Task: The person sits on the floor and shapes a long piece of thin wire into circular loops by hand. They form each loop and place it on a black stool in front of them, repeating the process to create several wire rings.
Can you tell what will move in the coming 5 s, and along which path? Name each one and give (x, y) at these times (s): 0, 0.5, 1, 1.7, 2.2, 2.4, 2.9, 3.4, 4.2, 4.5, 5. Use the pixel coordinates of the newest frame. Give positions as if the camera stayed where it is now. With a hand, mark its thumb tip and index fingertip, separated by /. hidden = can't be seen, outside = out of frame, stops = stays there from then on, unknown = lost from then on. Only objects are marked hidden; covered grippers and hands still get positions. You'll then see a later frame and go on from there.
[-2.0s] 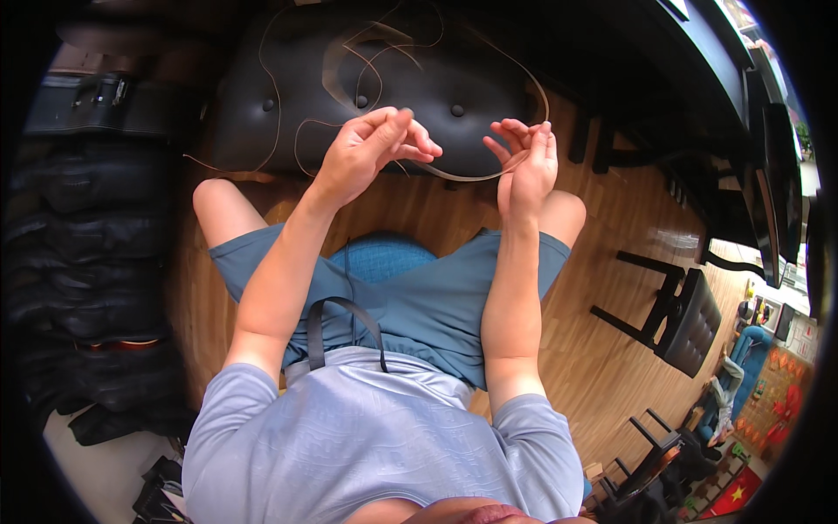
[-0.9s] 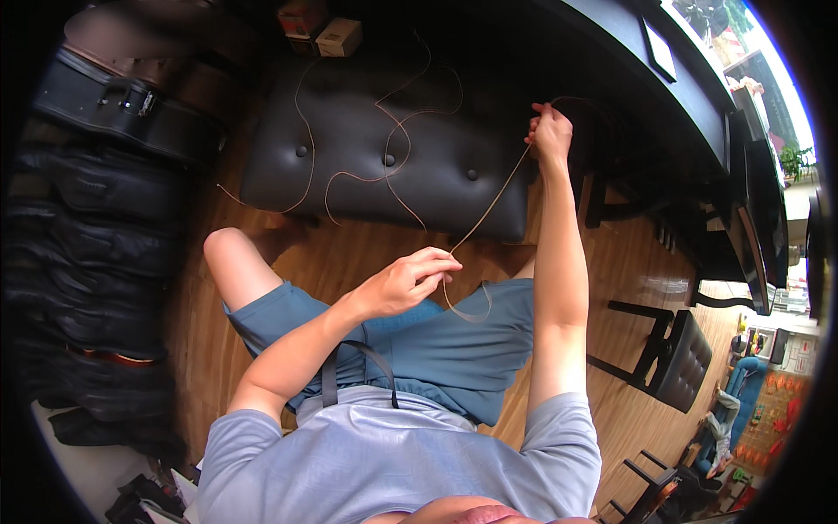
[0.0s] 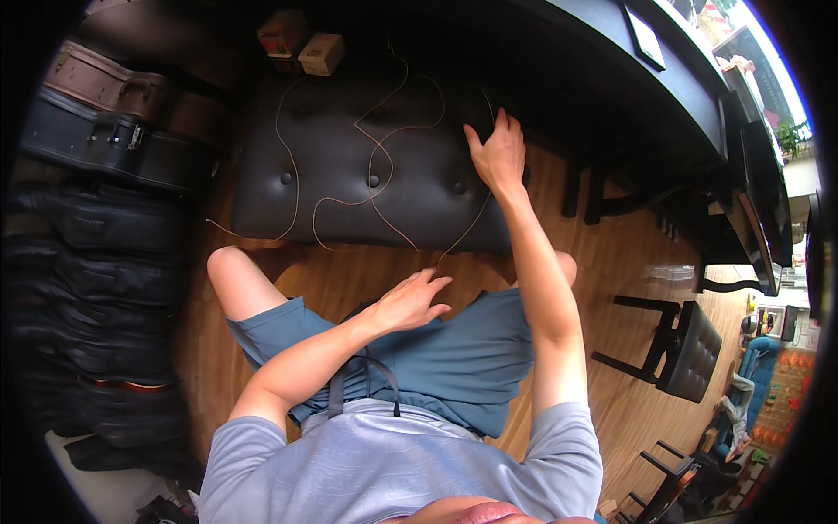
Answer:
thin brass-colored wire: (486, 200) (494, 170) stops
left hand: (447, 310)/(449, 278) (443, 297)/(435, 290) (288, 155)/(278, 143) (296, 135)/(270, 128) (293, 139)/(275, 132) (292, 143)/(270, 135) (272, 105)/(254, 109) (255, 111)/(236, 132) (269, 116)/(250, 130) stops
right hand: (470, 129)/(505, 111) (530, 168)/(545, 161) (529, 172)/(528, 170) (501, 177)/(519, 160) (494, 182)/(513, 163) (495, 185)/(511, 164) (523, 152)/(523, 146) (519, 141)/(526, 138) (515, 137)/(520, 146) stops

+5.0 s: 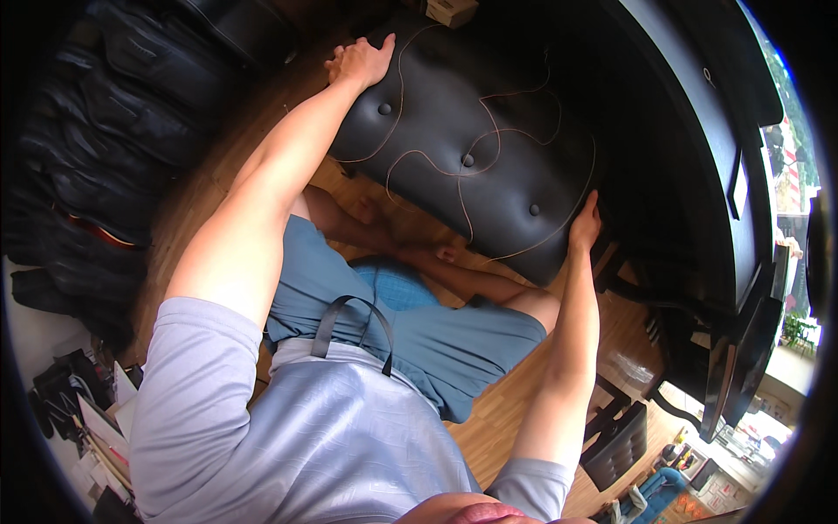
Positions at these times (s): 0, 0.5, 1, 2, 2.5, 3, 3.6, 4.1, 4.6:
left hand: (393, 39)/(360, 41) (390, 39)/(359, 40) (390, 36)/(362, 26) (398, 30)/(384, 23) unknown

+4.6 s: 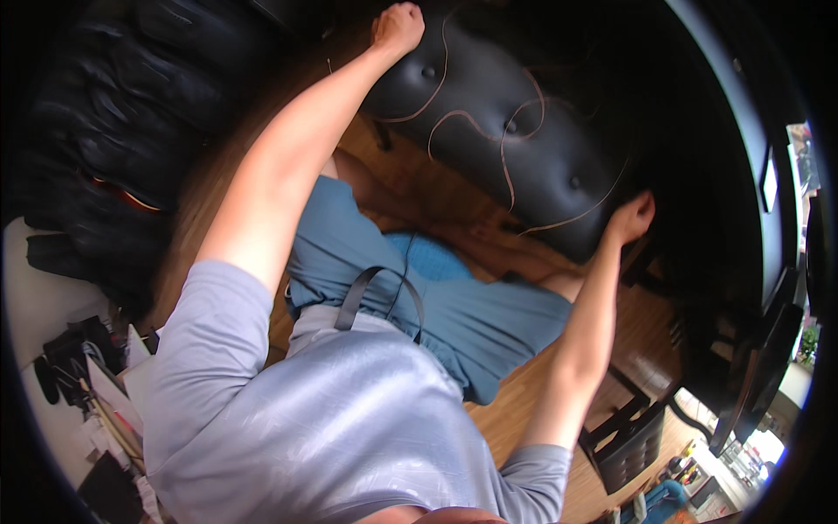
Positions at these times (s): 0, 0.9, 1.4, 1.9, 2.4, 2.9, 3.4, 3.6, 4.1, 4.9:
thin copper wire: (445, 71) (454, 82) (441, 69) (386, 85) (487, 153) (526, 196) (502, 199) (471, 209) (417, 132) (334, 193)
left hand: (432, 9)/(423, 10) (448, 93)/(433, 83) (432, 71)/(428, 74) (381, 150)/(388, 151) (377, 212)/(380, 212) (321, 203)/(322, 208) (277, 192)/(278, 193) (252, 182)/(254, 178) (206, 162)/(214, 156) (379, 227)/(381, 223)
right hand: (648, 200)/(651, 201) (509, 245)/(516, 230) (459, 244)/(460, 235) (394, 103)/(396, 96) (616, 70)/(578, 54) (717, 203)/(703, 184) (723, 224)/(714, 204) (728, 262)/(725, 242) (736, 198)/(730, 175) (364, 183)/(356, 199)

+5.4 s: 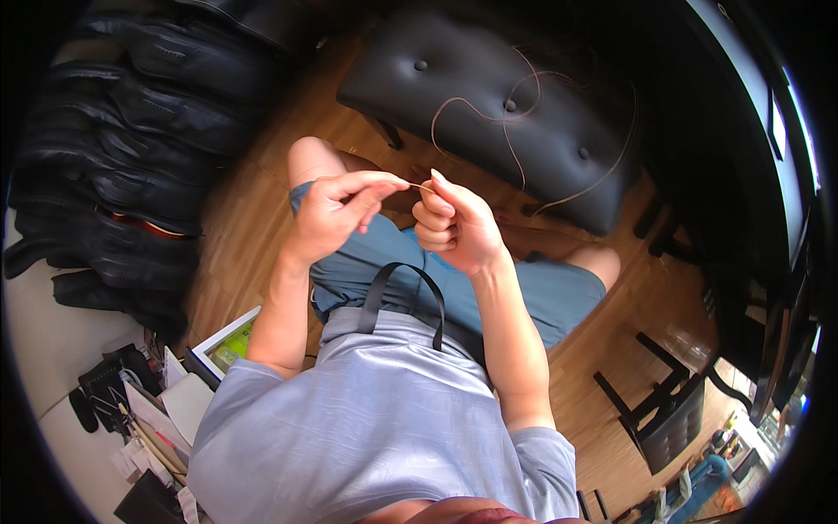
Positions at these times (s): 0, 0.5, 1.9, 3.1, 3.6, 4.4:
thin copper wire: (418, 186) (464, 174) (426, 252) (454, 224) (447, 209) (451, 205)
left hand: (389, 190)/(399, 184) (425, 205)/(438, 187) (405, 226)/(415, 221) (443, 224)/(444, 217) (443, 192)/(443, 195) (436, 185)/(445, 190)
right hand: (442, 171)/(448, 211) (529, 158)/(497, 174) (449, 274)/(432, 298) (476, 225)/(458, 255) (460, 207)/(455, 203) (455, 214)/(460, 194)

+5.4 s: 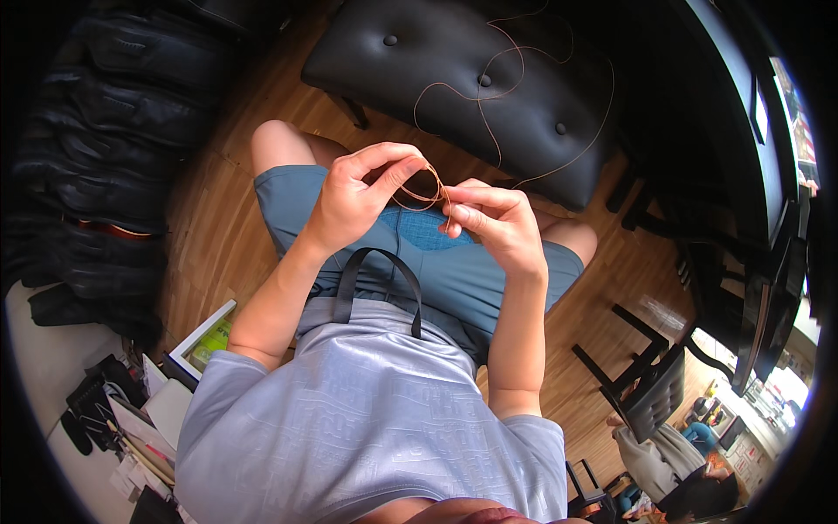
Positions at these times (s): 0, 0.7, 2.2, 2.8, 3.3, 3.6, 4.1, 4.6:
thin copper wire: (420, 187) (437, 183) (406, 80) (411, 108) (424, 131) (430, 157) (436, 165) (430, 164)
left hand: (416, 165)/(420, 157) (428, 165)/(439, 168) (363, 47)/(401, 48) (360, 80)/(396, 82) (389, 94)/(423, 101) (421, 120)/(444, 132) (430, 136)/(443, 143) (418, 140)/(432, 144)
right hand: (454, 209)/(443, 186) (451, 187)/(446, 169) (378, 210)/(369, 189) (519, 149)/(518, 127) (471, 160)/(455, 149) (451, 177)/(438, 157) (488, 156)/(483, 137) (562, 158)/(552, 136)

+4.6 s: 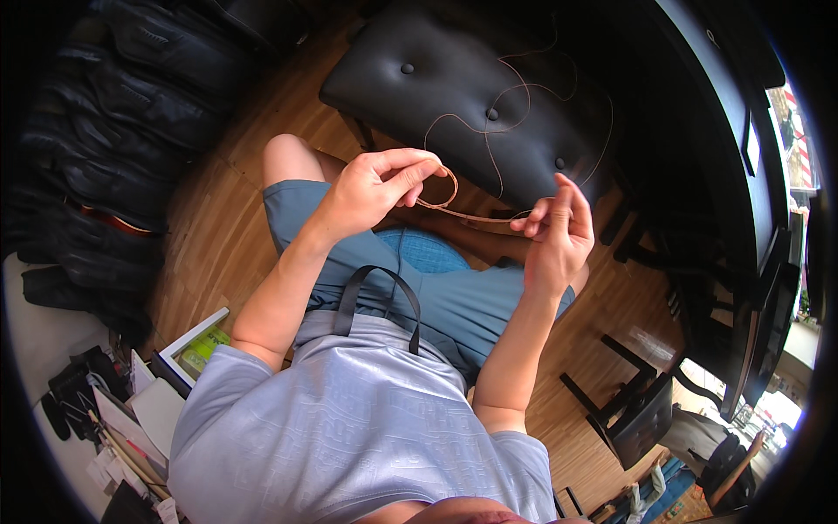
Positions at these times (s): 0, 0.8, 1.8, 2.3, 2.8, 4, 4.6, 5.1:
thin copper wire: (439, 191) (444, 221) (455, 190) (449, 197) (453, 204) (466, 203) (457, 200) (461, 198)
left hand: (430, 167)/(442, 172) (446, 194)/(456, 201) (438, 183)/(429, 160) (434, 177)/(455, 157) (445, 196)/(456, 175) (430, 194)/(439, 181) (445, 202)/(455, 193) (433, 218)/(442, 190)
right hand: (560, 192)/(552, 170) (454, 221)/(452, 192) (477, 192)/(472, 181) (468, 198)/(463, 186) (473, 193)/(466, 184) (493, 194)/(480, 188) (480, 198)/(473, 190) (485, 192)/(475, 185)

